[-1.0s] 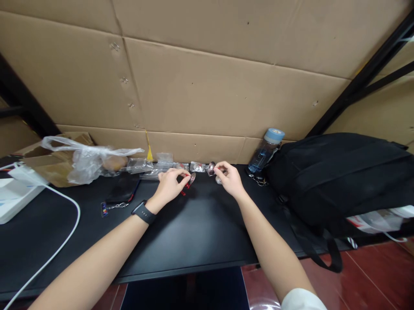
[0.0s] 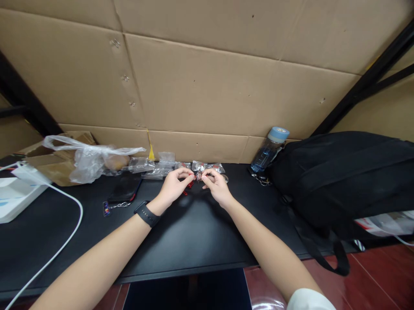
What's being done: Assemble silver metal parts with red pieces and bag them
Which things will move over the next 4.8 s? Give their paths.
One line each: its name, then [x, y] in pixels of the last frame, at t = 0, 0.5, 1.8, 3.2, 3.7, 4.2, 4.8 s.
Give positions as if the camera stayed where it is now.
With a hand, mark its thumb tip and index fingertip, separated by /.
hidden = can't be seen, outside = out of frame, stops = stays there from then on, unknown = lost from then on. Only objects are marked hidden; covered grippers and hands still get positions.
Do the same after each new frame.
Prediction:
round silver metal disc: [197, 177] [197, 180] [201, 174] [218, 195] [213, 196] [206, 192] hidden
round silver metal disc: [200, 177] [199, 180] [202, 174] [219, 196] [214, 197] [207, 193] hidden
small clear plastic bag: hidden hidden [158, 169] [204, 187] [203, 188] [201, 188] [207, 192]
left hand: [195, 177]/[194, 175] [195, 178]/[194, 177] [161, 169]/[164, 169] [204, 207]/[213, 203] [204, 208]/[213, 204] [201, 208]/[211, 204] [199, 195]/[202, 189]
right hand: [202, 177]/[203, 177] [201, 178]/[201, 172] [202, 180]/[202, 170] [221, 201]/[217, 195] [216, 199]/[212, 194] [207, 194]/[206, 185] [215, 187]/[208, 184]

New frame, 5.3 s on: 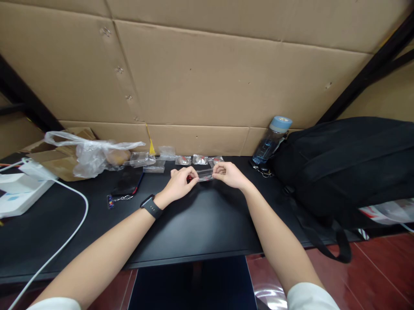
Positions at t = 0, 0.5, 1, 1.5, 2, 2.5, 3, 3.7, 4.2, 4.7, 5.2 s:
small clear plastic bag: [204, 175] [205, 180] [203, 179] [201, 177] [201, 172] [198, 172] [183, 157] stops
left hand: [197, 179]/[196, 178] [200, 186]/[202, 182] [198, 180]/[202, 181] [195, 174]/[197, 175] [194, 173]/[196, 172] [193, 173]/[193, 168] [185, 159]/[184, 155] [185, 186]/[187, 185] [188, 185]/[187, 185] [188, 182]/[188, 183] [188, 180]/[188, 182]
right hand: [212, 176]/[214, 175] [212, 180]/[210, 180] [210, 182]/[207, 181] [205, 182]/[204, 177] [204, 177]/[206, 171] [202, 176]/[206, 167] [219, 165]/[221, 156] [224, 175]/[221, 168] stops

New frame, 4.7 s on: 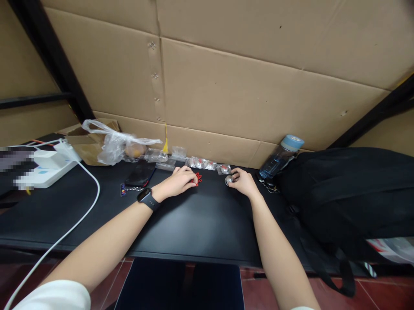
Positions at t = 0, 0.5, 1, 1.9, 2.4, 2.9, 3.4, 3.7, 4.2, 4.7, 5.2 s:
round silver metal disc: [229, 180] [229, 180] [229, 180] [202, 177] [203, 176] [205, 178] [205, 180] [205, 180] [204, 184] [205, 185] [212, 192]
small red plastic piece: [196, 184] [197, 183] [195, 181] [197, 177] [198, 178] [201, 179] [202, 181] [203, 180] [202, 184] [209, 185] [213, 190]
left hand: [196, 184]/[196, 185] [197, 182]/[196, 184] [195, 181]/[196, 181] [201, 177]/[202, 178] [200, 177]/[202, 178] [202, 178]/[203, 179] [202, 180]/[203, 181] [201, 180]/[205, 178] [203, 191]/[206, 179] [201, 192]/[204, 179] [197, 185]/[202, 181]
right hand: [230, 184]/[230, 174] [230, 184]/[230, 176] [229, 184]/[229, 177] [201, 187]/[206, 173] [201, 186]/[207, 179] [206, 182]/[204, 181] [206, 184]/[205, 183] [208, 184]/[206, 184] [209, 185]/[208, 186] [214, 185]/[214, 185] [225, 184]/[224, 179]

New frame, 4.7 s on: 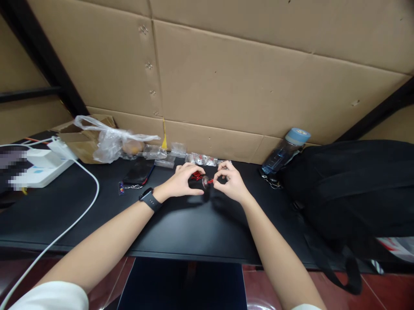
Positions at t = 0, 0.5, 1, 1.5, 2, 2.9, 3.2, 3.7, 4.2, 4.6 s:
round silver metal disc: [206, 183] [213, 190] [213, 190] [213, 190] [213, 190] [213, 190] [213, 190] [213, 190] [211, 188] [214, 171]
small red plastic piece: [210, 182] [214, 188] [214, 188] [214, 188] hidden hidden hidden hidden hidden [217, 172]
round silver metal disc: hidden [231, 177] [232, 177] [223, 170] [203, 173] [203, 175] [203, 175] [203, 182] [203, 180] [201, 171]
small red plastic piece: hidden [200, 179] [201, 185] [202, 175] [197, 173] [197, 174] [197, 174] [205, 180] [202, 177] [198, 170]
left hand: [201, 190]/[204, 176] [197, 182]/[203, 178] [202, 185]/[201, 185] [203, 175]/[203, 174] [205, 173]/[205, 175] [202, 175]/[203, 175] [202, 175]/[203, 175] [206, 182]/[206, 180] [202, 178]/[201, 179] [200, 171]/[199, 172]
right hand: [215, 182]/[215, 183] [227, 181]/[225, 175] [231, 182]/[228, 175] [221, 177]/[220, 166] [202, 182]/[205, 170] [202, 182]/[206, 174] [209, 175]/[207, 177] [208, 177]/[208, 181] [213, 186]/[213, 187] [215, 171]/[216, 173]

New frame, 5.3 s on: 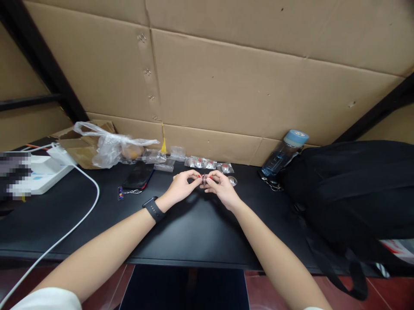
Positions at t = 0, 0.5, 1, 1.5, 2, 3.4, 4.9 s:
round silver metal disc: [206, 180] [209, 179] [223, 172] [229, 193] [220, 194] hidden [211, 181]
small red plastic piece: [210, 178] [213, 179] [227, 172] [232, 190] [223, 191] hidden [211, 180]
round silver metal disc: [203, 180] [207, 179] [221, 172] [227, 193] [218, 195] hidden [210, 181]
small red plastic piece: [200, 179] [205, 178] [218, 173] hidden hidden hidden hidden
small clear plastic bag: [164, 167] [163, 166] [201, 175] [213, 185] [212, 186] [212, 184] [210, 182]
left hand: [202, 179]/[203, 179] [172, 173]/[177, 160] [197, 183]/[198, 184] [215, 216]/[220, 203] [214, 217]/[223, 205] [204, 183]/[204, 183] [201, 182]/[201, 183]
right hand: [207, 178]/[208, 177] [207, 182]/[207, 173] [220, 176]/[222, 167] [228, 203]/[229, 194] [222, 201]/[220, 192] [218, 187]/[219, 189] [215, 185]/[213, 178]

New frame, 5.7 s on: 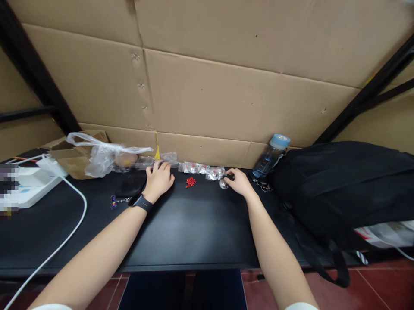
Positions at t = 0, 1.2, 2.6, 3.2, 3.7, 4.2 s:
round silver metal disc: [224, 183] [225, 183] [197, 180] stops
left hand: [172, 174]/[175, 165] [187, 187]/[187, 188] [194, 180]/[195, 180] stops
right hand: [225, 180]/[225, 175] [225, 182]/[224, 172] [197, 191]/[201, 181] stops

